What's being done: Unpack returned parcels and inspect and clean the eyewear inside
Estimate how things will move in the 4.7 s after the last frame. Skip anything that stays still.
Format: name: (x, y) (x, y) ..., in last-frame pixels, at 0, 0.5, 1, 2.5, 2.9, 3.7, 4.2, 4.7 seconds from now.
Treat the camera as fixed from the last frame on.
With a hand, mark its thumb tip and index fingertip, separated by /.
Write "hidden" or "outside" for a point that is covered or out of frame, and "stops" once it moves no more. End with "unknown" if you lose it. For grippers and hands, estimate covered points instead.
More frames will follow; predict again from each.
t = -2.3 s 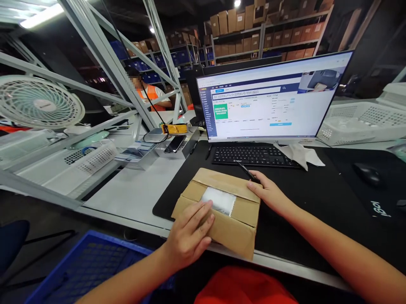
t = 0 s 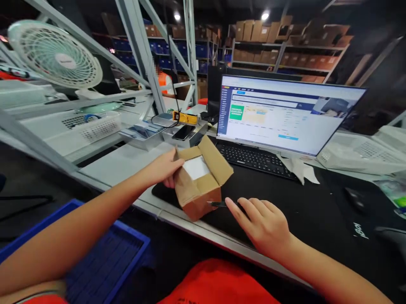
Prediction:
brown cardboard box: (200, 180) (203, 181) (196, 181) (199, 182) (208, 187) (201, 189) stops
black utility knife: (219, 204) (224, 186) (314, 193) (326, 188) stops
frosted plastic bag with white contents: (196, 168) (196, 168) (196, 168) (196, 168) (204, 175) (256, 150) (249, 162) (271, 161)
left hand: (183, 163)/(178, 154) (183, 160)/(183, 152) (173, 178)/(164, 160) (169, 149)/(181, 160) (173, 146)/(184, 153) (230, 163)/(227, 141) (232, 147)/(225, 144) (233, 132)/(222, 141)
right hand: (241, 210)/(228, 200) (239, 196)/(228, 185) (318, 189)/(315, 187) (212, 205)/(215, 171) (216, 195)/(213, 180) unknown

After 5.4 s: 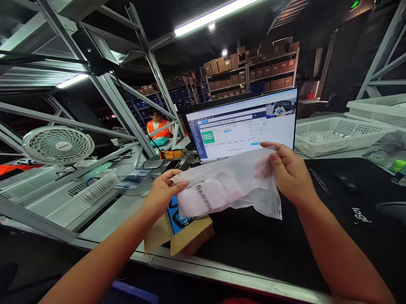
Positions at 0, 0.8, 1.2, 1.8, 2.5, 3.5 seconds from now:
brown cardboard box: (181, 226) (181, 226) (181, 213) (183, 212) (184, 219) (191, 236)
frosted plastic bag with white contents: (227, 186) (243, 214) (235, 223) stops
blue eyewear box: (178, 215) (178, 215) (178, 215) (186, 206) (177, 215) hidden
left hand: (190, 181)/(183, 176) outside/(267, 294) (187, 249)/(180, 231) (199, 242)/(202, 236) (143, 255)/(144, 246) (163, 241)/(175, 221)
right hand: (270, 151)/(260, 145) (246, 176)/(248, 175) (227, 178)/(225, 178) (185, 230)/(181, 189) (176, 240)/(179, 194) unknown

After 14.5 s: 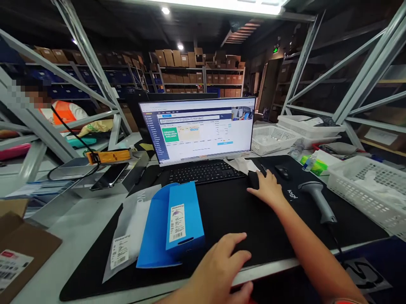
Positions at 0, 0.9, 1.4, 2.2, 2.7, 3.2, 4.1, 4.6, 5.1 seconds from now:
black zippered glasses case: (256, 181) (231, 189) (233, 184) (233, 187) (259, 202) (231, 193) (235, 191) (240, 195) (244, 192)
grey drawstring pouch with blue cord: hidden hidden hidden hidden hidden hidden (239, 182) (244, 187) (250, 188)
left hand: (245, 288)/(252, 257) (247, 204)/(233, 189) (234, 185)/(234, 181) (243, 193)/(217, 182) (251, 227)/(258, 190) (236, 193)/(224, 188) (245, 212)/(234, 190) (247, 213)/(238, 193) unknown
right hand: (249, 188)/(257, 171) (249, 191)/(248, 182) (252, 182)/(241, 189) (258, 193)/(263, 204) (279, 172)/(278, 186) (250, 192)/(242, 190) (242, 198)/(245, 176) (248, 196)/(248, 184) (249, 196)/(250, 184)

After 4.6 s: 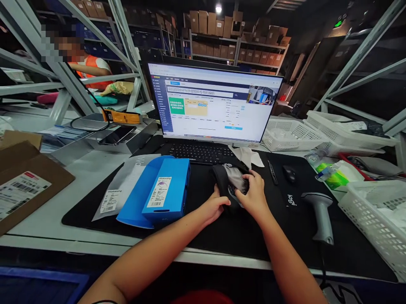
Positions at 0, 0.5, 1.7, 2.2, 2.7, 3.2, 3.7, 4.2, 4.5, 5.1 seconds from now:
black zippered glasses case: (230, 184) (235, 183) (225, 180) (223, 178) (223, 177) (223, 176) (221, 183) (228, 182) (229, 183) (220, 186)
grey drawstring pouch with blue cord: (236, 177) (244, 180) (285, 172) (259, 196) (256, 207) (256, 207) (256, 207) (256, 207) (256, 207) (246, 187)
white translucent sleeve: hidden hidden (226, 184) (226, 184) (228, 183) (224, 179) (245, 180) (261, 179) (268, 179) (264, 182)
right hand: (237, 188)/(241, 176) (238, 188)/(245, 177) (284, 175)/(285, 166) (252, 187)/(251, 180) (240, 207)/(239, 203) (237, 196)/(235, 198) (260, 176)/(259, 179) unknown

